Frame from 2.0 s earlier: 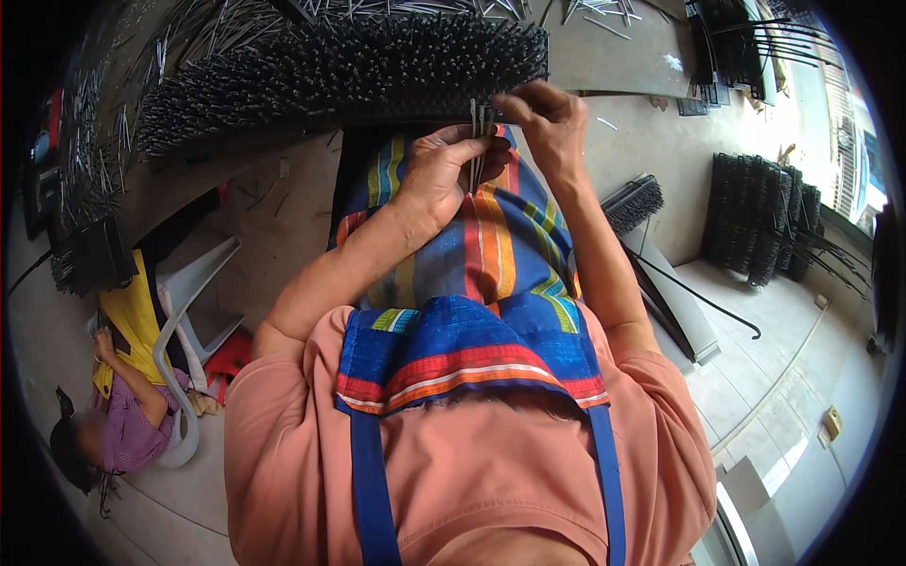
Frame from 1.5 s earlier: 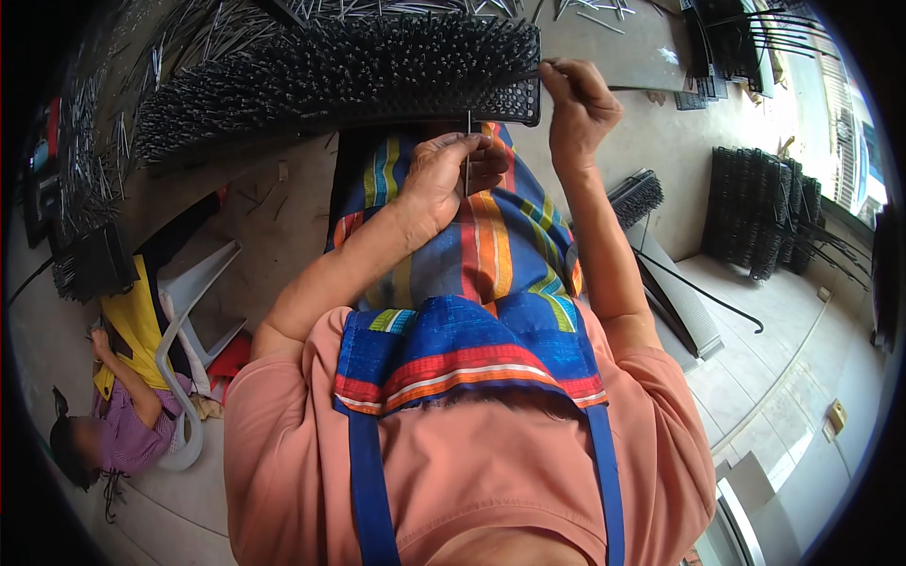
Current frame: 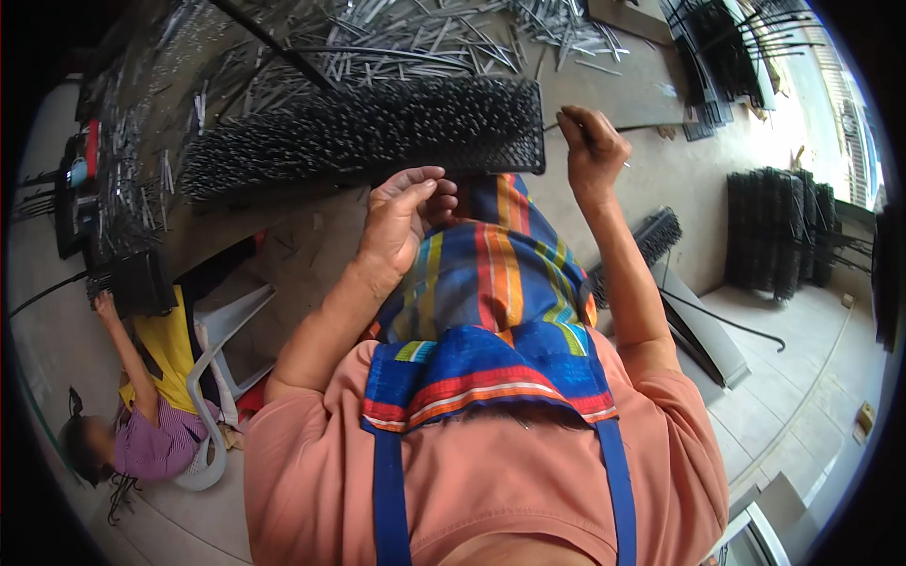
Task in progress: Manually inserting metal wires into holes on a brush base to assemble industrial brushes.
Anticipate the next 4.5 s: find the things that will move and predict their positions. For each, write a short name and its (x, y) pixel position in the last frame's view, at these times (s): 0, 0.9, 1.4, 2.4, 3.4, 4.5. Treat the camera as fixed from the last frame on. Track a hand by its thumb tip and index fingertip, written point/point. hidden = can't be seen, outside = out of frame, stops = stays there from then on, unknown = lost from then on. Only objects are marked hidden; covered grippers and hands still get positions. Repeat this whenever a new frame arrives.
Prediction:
thick bundle of metal wires: hidden hidden hidden hidden outside (444, 259)
left hand: (430, 183)/(438, 173) (310, 1)/outside (360, 35)/(356, 4) outside (365, 26)/(370, 14) (463, 268)/(473, 239)
right hand: (564, 116)/(568, 112) (501, 57)/(483, 44) (389, 70)/(382, 73) (415, 0)/(413, 4) outside (412, 213)/(398, 219)

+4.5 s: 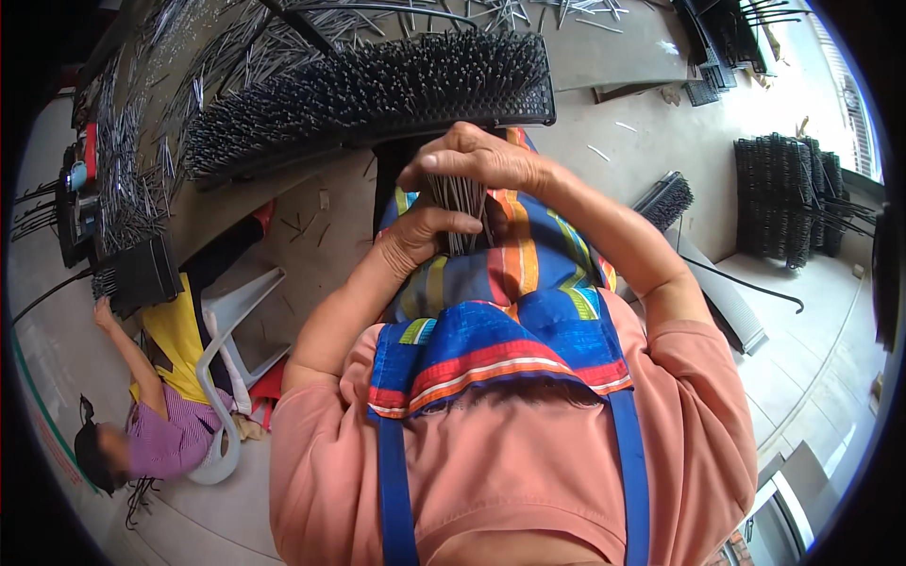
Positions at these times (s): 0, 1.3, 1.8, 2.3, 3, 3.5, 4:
thick bundle of metal wires: (459, 207) (430, 180) (424, 171) (422, 172) (428, 168) (439, 168) (435, 176)
left hand: (480, 215)/(487, 186) (457, 195)/(452, 172) (448, 184)/(444, 163) (453, 179)/(449, 160) (458, 177)/(452, 159) (463, 186)/(460, 156) (457, 187)/(454, 157)
right hand: (424, 155)/(409, 169) (457, 94)/(455, 87) (433, 93)/(431, 84) (459, 112)/(461, 115) (462, 97)/(462, 88) (455, 100)/(458, 96) (469, 133)/(476, 124)

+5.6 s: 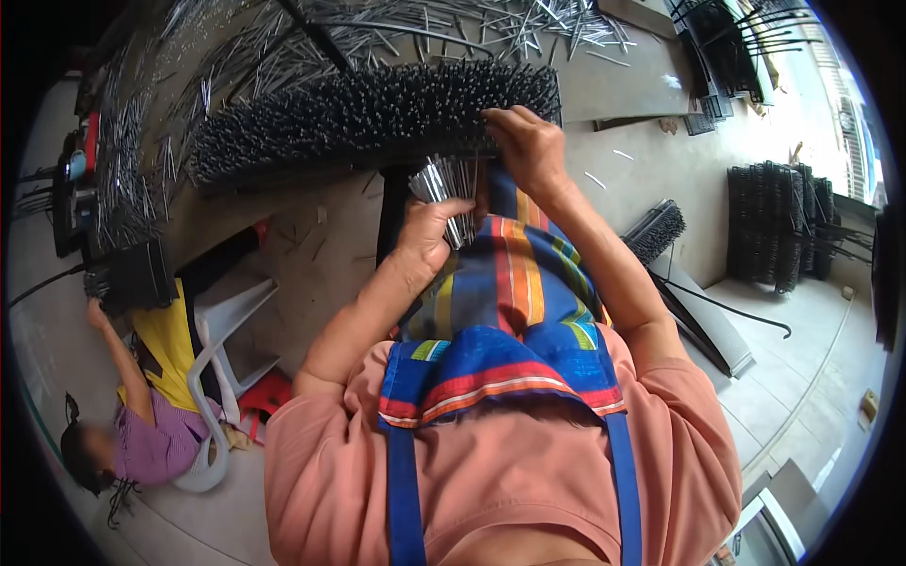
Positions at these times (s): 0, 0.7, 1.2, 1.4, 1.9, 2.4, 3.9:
thick bundle of metal wires: (449, 191) (453, 204) (462, 198) (459, 190) (470, 197) (468, 206) (455, 202)
left hand: (473, 204)/(471, 180) (476, 217)/(473, 202) (486, 212)/(483, 196) (484, 203)/(482, 188) (497, 215)/(493, 185) (487, 224)/(488, 207) (475, 213)/(475, 199)
right hand: (491, 127)/(490, 118) (529, 120)/(529, 114) (517, 123)/(517, 115) (512, 119)/(513, 110) (502, 188)/(504, 193) (552, 119)/(555, 115) (528, 120)/(527, 115)

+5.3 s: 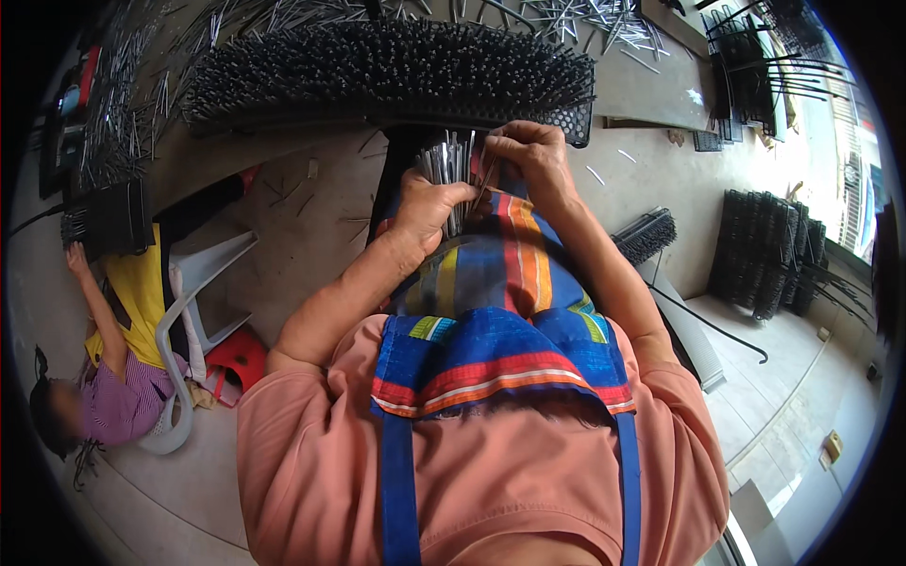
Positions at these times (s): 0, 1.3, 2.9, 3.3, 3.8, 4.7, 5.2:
thick bundle of metal wires: (449, 170) (437, 167) (451, 160) (462, 164) (457, 174) (467, 164) (469, 172)
left hand: (477, 190)/(480, 168) (461, 182)/(464, 167) (478, 175)/(478, 150) (491, 178)/(492, 159) (481, 195)/(486, 174) (494, 177)/(498, 160) (493, 177)/(495, 160)
right hand: (489, 143)/(491, 149) (479, 104)/(485, 97) (492, 97)/(496, 85) (497, 145)/(496, 145) (537, 97)/(537, 93) (525, 108)/(525, 92) (541, 124)/(539, 127)

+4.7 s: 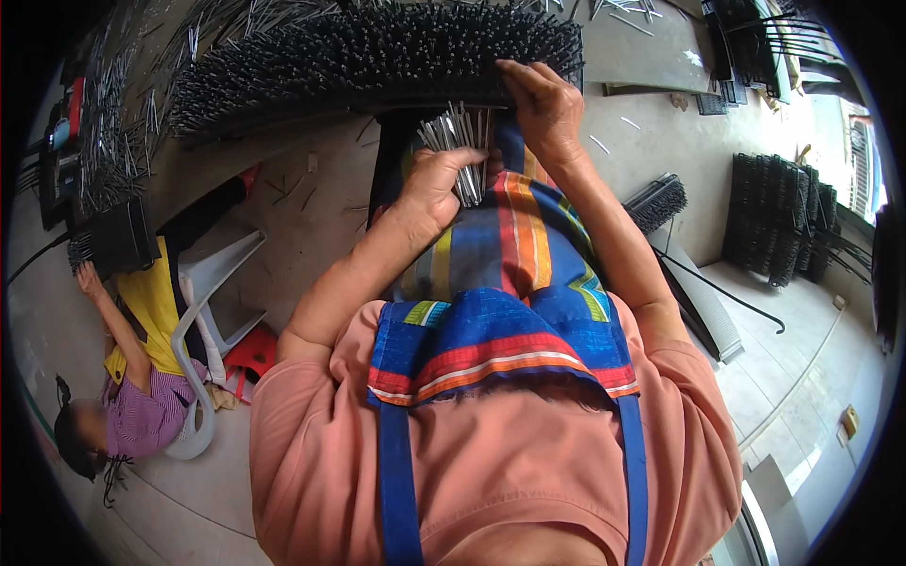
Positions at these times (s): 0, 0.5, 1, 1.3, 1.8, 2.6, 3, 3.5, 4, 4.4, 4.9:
thick bundle of metal wires: (457, 144) (460, 152) (473, 153) (470, 146) (477, 145) (484, 154) (484, 149) (491, 138) (492, 138) (503, 141) (503, 152)
left hand: (486, 155)/(489, 138) (486, 155)/(486, 138) (497, 168)/(499, 152) (495, 159)/(498, 137) (504, 149)/(507, 134) (507, 166)/(511, 154) (510, 162)/(513, 145) (515, 150)/(520, 136) (517, 150)/(519, 131) (527, 153)/(528, 133) (522, 167)/(528, 153)
right hand: (511, 81)/(509, 65) (529, 96)/(527, 99) (521, 78)/(524, 71) (520, 81)/(522, 71) (540, 110)/(540, 116) (549, 77)/(553, 71) (542, 75)/(545, 65) (540, 75)/(541, 68) (545, 71)/(543, 59) (529, 122)/(531, 120) (607, 79)/(611, 75)

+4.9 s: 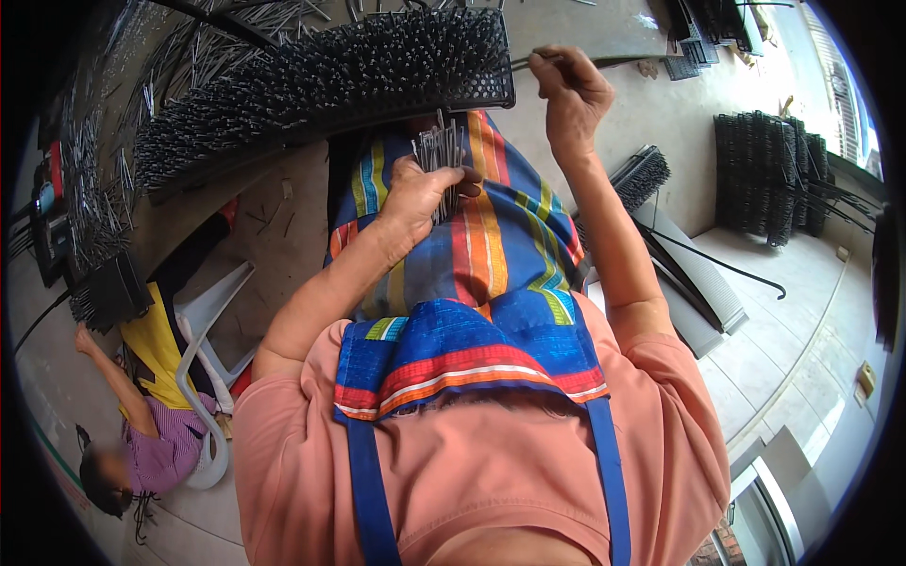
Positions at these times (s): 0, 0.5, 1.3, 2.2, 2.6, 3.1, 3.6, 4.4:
thick bundle of metal wires: (440, 160) (447, 145) (456, 141) (445, 151) (445, 144) (450, 151) stops
left hand: (461, 171)/(467, 155) (472, 156)/(476, 141) (485, 151)/(488, 128) (470, 163)/(473, 142) (476, 151)/(476, 133) (471, 157)/(478, 149) (478, 156)/(478, 142) (476, 168)/(481, 157)
right hand: (533, 62)/(537, 56) (504, 60)/(507, 51) (486, 120)/(488, 120) (491, 69)/(490, 60) (480, 109)/(483, 108) (547, 54)/(552, 53) (517, 68)/(520, 60) (526, 56)/(531, 47)

